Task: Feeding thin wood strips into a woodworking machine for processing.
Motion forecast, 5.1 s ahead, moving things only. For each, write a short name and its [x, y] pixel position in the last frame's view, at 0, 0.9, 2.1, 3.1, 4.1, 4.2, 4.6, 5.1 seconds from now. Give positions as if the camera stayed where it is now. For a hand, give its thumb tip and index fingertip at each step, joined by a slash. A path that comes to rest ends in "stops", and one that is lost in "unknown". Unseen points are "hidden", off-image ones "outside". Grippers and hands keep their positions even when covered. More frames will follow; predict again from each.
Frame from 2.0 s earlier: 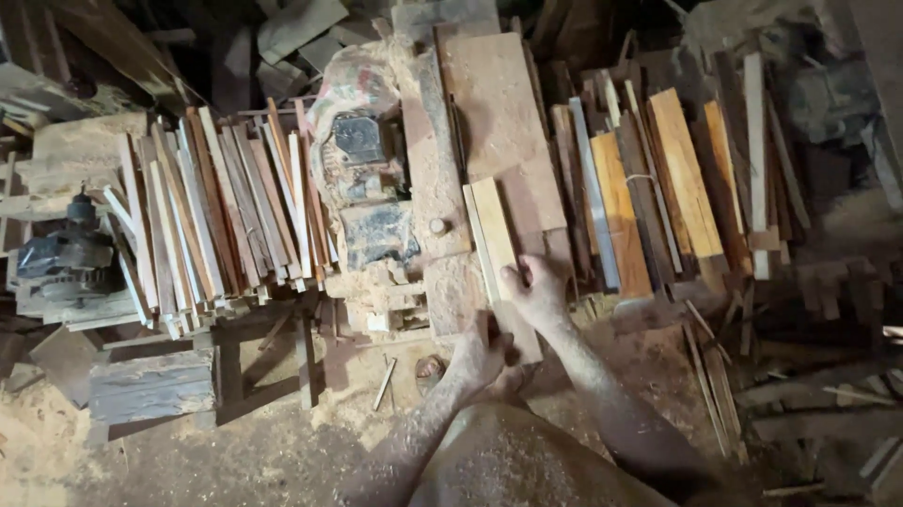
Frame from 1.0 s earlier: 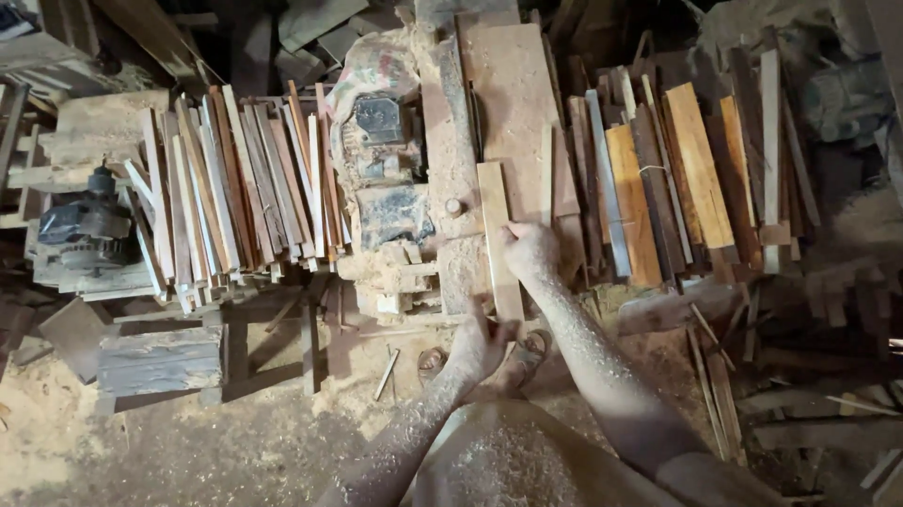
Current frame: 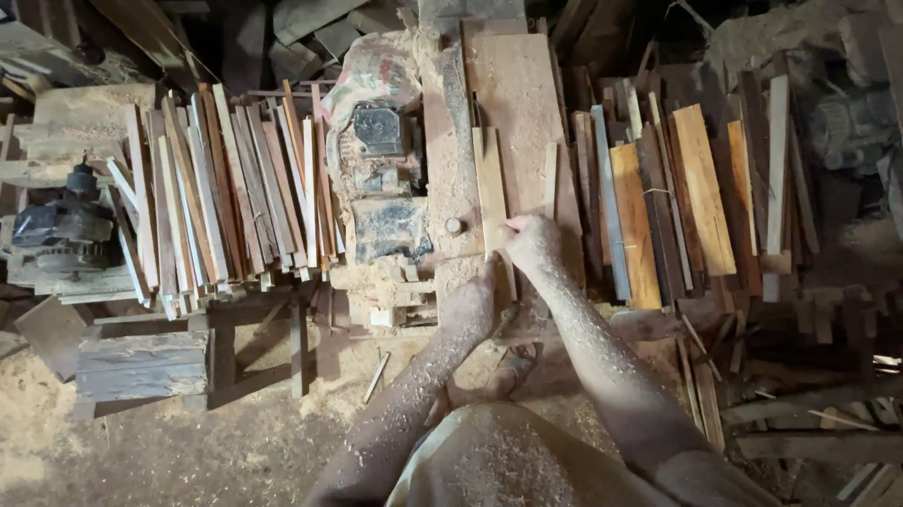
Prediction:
pale wooden board: [492, 208] [503, 276] [494, 259] [488, 187] [555, 231] [556, 234] [507, 262] [509, 259]
left hand: [499, 308]/[494, 257] [501, 337]/[500, 352] [512, 374]/[495, 305] [486, 281]/[488, 223] [540, 282]/[530, 272] [543, 281]/[534, 276] [513, 334]/[511, 328] [516, 331]/[504, 320]
right hand: [497, 230]/[502, 223] [518, 294]/[512, 288] [493, 246]/[501, 238] [485, 212]/[498, 204] [546, 247]/[557, 247] [545, 250]/[557, 249] [524, 232]/[556, 218] [495, 245]/[507, 238]

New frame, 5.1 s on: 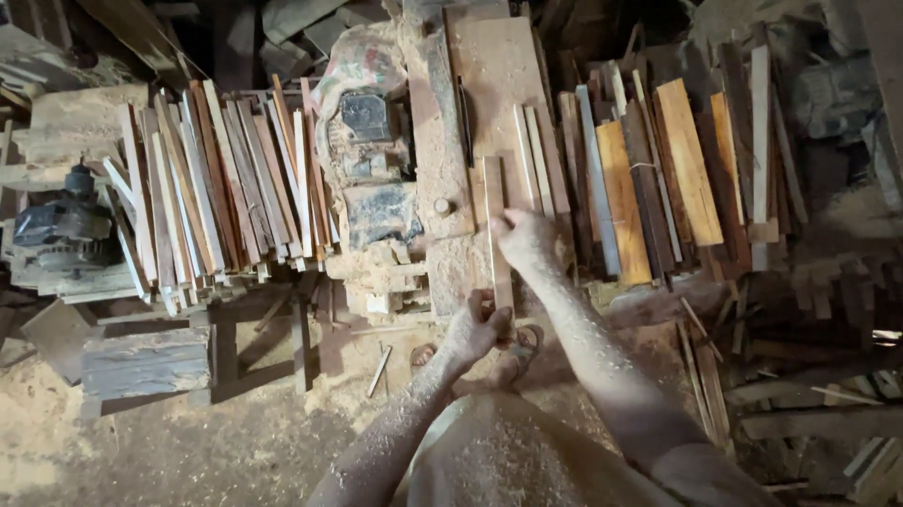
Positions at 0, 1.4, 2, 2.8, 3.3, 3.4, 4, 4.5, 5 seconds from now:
pale wooden board: [498, 239] [472, 165] [486, 249] [481, 239] [480, 221] [477, 215] [471, 151] [483, 240] [492, 238]
thin pale wood strip: [539, 172] [539, 172] [539, 172] [539, 172] [539, 172] [539, 172] [539, 172] [539, 172] [512, 221]
thin whitish wood strip: [528, 172] [528, 172] [528, 172] [528, 172] [528, 172] [528, 172] [528, 172] [528, 172] [506, 220]
left hand: [506, 308]/[496, 300] [481, 261]/[479, 210] [499, 309]/[494, 318] [517, 354]/[486, 288] [496, 339]/[487, 275] [487, 327]/[486, 266] [484, 247]/[479, 199] [490, 317]/[470, 284] [520, 291]/[519, 294]
right hand: [484, 226]/[497, 220] [471, 198]/[479, 193] [504, 283]/[492, 260] [475, 229]/[481, 220] [474, 213]/[480, 205] [474, 208]/[479, 201] [480, 189]/[483, 185] [498, 289]/[502, 294] [518, 291]/[531, 277]

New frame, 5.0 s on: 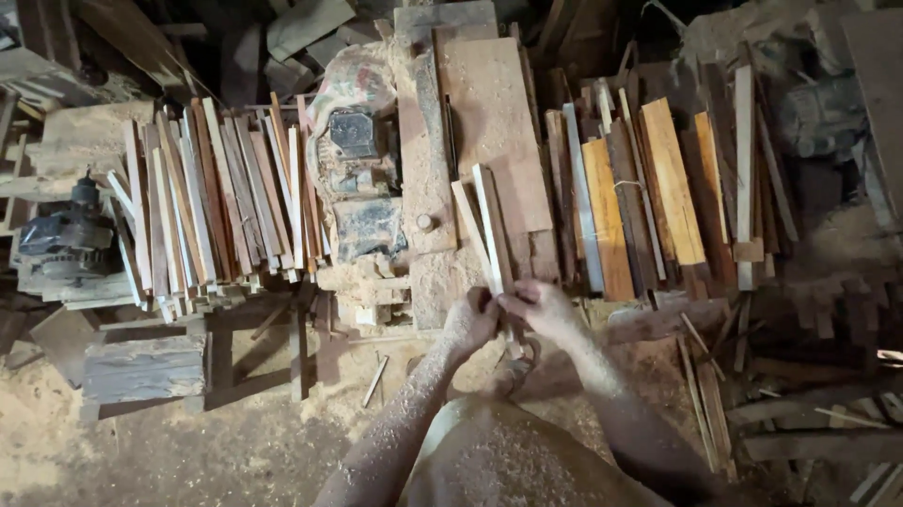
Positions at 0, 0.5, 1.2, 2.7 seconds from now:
pale wooden board: [478, 251] [444, 253] [269, 178] hidden
thin pale wood strip: [498, 234] [461, 234] [280, 171] hidden
thin whitish wood strip: [488, 234] [443, 240] [251, 178] hidden
orange wooden plank: [607, 218] [607, 218] [607, 218] [590, 193]
left hand: [507, 303]/[507, 306] [455, 326]/[455, 314] [280, 239]/[275, 226] [605, 284]/[584, 265]
right hand: [499, 304]/[514, 291] [464, 324]/[483, 324] [283, 239]/[291, 240] [611, 240]/[619, 206]

